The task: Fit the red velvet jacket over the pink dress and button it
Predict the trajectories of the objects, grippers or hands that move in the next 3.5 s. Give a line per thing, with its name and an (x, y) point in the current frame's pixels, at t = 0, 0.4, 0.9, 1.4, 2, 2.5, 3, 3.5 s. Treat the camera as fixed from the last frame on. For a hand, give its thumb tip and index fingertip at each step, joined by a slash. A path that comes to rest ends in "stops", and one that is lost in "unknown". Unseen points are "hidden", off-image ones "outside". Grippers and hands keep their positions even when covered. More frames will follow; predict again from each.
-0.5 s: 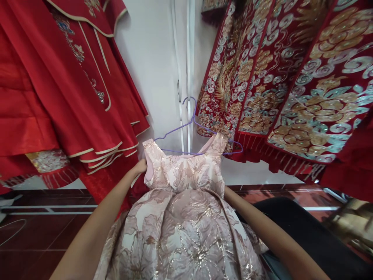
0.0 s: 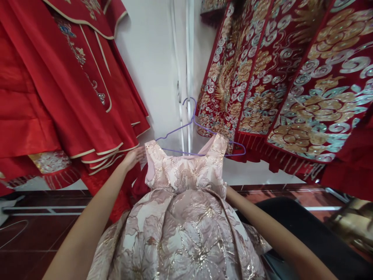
pink brocade dress: (185, 214) (185, 213) (191, 218) (189, 217) (188, 218) (191, 221) (196, 222) (190, 224)
left hand: (144, 152)/(146, 150) (154, 143)/(156, 141) (159, 140)/(159, 141) (170, 150)/(176, 154) (172, 173)/(168, 167) (177, 249)/(173, 211) (195, 249)/(198, 242) (244, 235)/(246, 214)

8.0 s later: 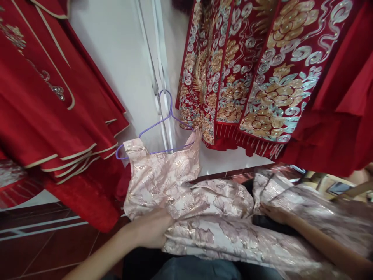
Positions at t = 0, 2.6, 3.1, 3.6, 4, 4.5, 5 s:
left hand: (165, 234)/(173, 239) outside/(238, 250) outside/(238, 250) (208, 255)/(218, 238) (144, 147)/(132, 136) (142, 134)/(143, 136) (135, 140)/(136, 138)

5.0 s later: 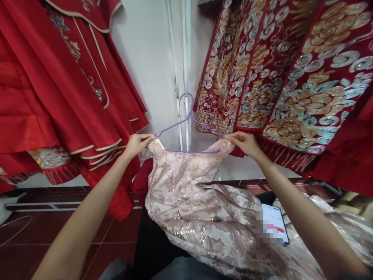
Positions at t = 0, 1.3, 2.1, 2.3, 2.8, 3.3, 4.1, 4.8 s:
left hand: (155, 138)/(155, 136) (155, 138)/(156, 141) (156, 139)/(157, 141) (159, 140)/(159, 143) (148, 152)/(148, 152) (150, 150)/(148, 148) (149, 154)/(149, 152) (147, 145)/(149, 143)
right hand: (228, 138)/(227, 137) (239, 152)/(239, 152) (241, 143)/(240, 142) (228, 135)/(227, 133) (220, 136)/(220, 134) stops

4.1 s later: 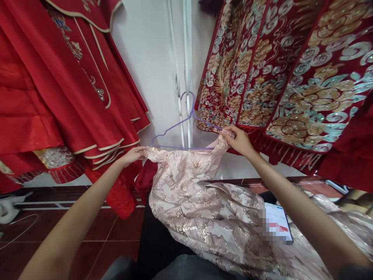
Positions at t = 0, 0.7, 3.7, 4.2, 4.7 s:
left hand: (151, 153)/(151, 151) (149, 144)/(151, 142) (155, 146)/(154, 144) (157, 143)/(157, 144) unknown

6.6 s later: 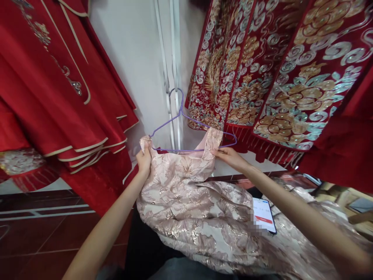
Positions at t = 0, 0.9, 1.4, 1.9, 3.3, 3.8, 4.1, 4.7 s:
pink brocade dress: (191, 207) (192, 207) (191, 206) (192, 205) (190, 197) (188, 185) (183, 191) (183, 189)
left hand: (148, 142)/(150, 153) (149, 152)/(154, 158) (130, 142)/(134, 142) (139, 142)/(137, 137) (152, 126)/(146, 120) (143, 137)/(141, 138) (147, 138)/(151, 140) (140, 138)/(141, 138)

